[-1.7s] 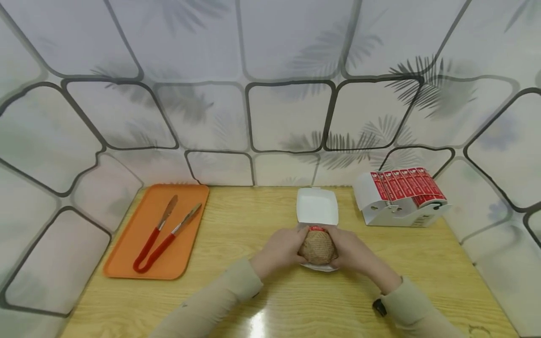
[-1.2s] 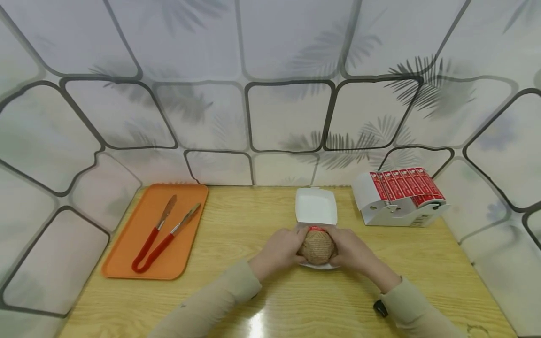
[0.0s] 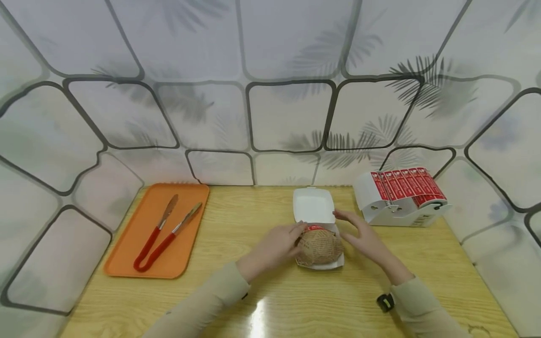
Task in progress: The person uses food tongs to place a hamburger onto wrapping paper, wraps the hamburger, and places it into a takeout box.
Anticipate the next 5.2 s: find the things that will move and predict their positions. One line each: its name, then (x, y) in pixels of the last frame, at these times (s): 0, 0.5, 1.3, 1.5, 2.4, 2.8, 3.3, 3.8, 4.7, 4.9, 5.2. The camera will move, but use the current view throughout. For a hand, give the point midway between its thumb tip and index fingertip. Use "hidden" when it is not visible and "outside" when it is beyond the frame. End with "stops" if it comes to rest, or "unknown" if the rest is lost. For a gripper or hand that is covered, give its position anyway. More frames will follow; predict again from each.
white and green clamshell takeout box: (316, 227) (316, 227) (316, 227) (316, 227) (309, 219) (310, 224) (310, 233) stops
left hand: (306, 236) (293, 214) (294, 213) (294, 213) (287, 201) (290, 208) (285, 220) (285, 231) (306, 241) stops
right hand: (336, 221) (338, 214) (333, 212) (333, 211) (326, 199) (334, 201) (329, 220) (327, 234) (324, 239) (323, 242) (324, 245)

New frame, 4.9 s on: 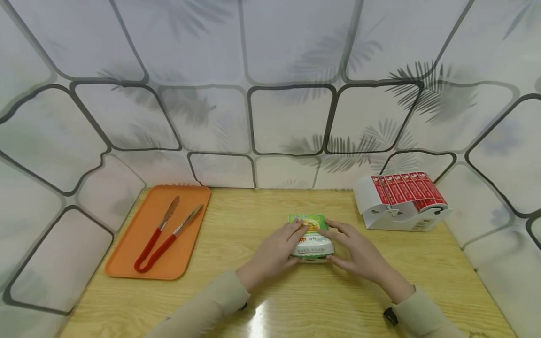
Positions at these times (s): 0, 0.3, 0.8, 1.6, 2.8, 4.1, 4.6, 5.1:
left hand: (305, 242) (304, 243) (305, 246) (302, 247) (298, 235) stops
right hand: (323, 245) (324, 247) (321, 250) (320, 250) (317, 233) (304, 230) stops

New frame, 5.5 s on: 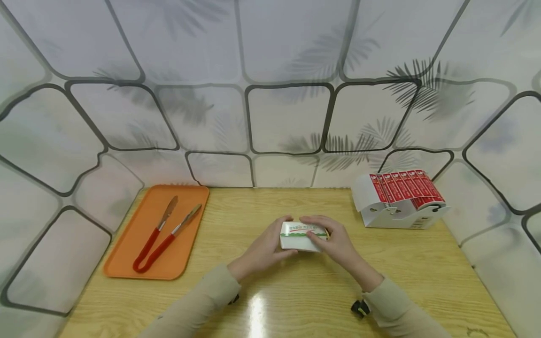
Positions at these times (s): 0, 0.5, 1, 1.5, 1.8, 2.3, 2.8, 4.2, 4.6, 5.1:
left hand: (295, 233) (294, 225) (292, 221) (295, 223) (294, 224) (291, 223) (292, 226) (295, 233) stops

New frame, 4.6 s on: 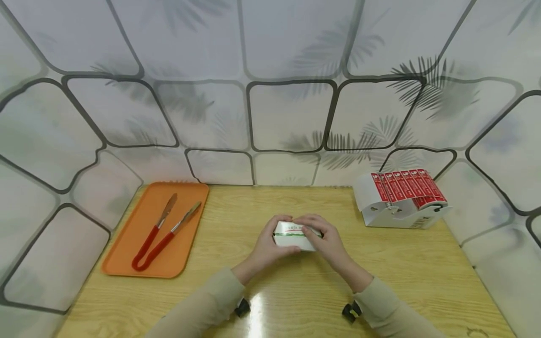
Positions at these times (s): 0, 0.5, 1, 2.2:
left hand: (296, 233) (296, 233) (294, 238) (288, 244)
right hand: (297, 224) (299, 228) (305, 236) (307, 246)

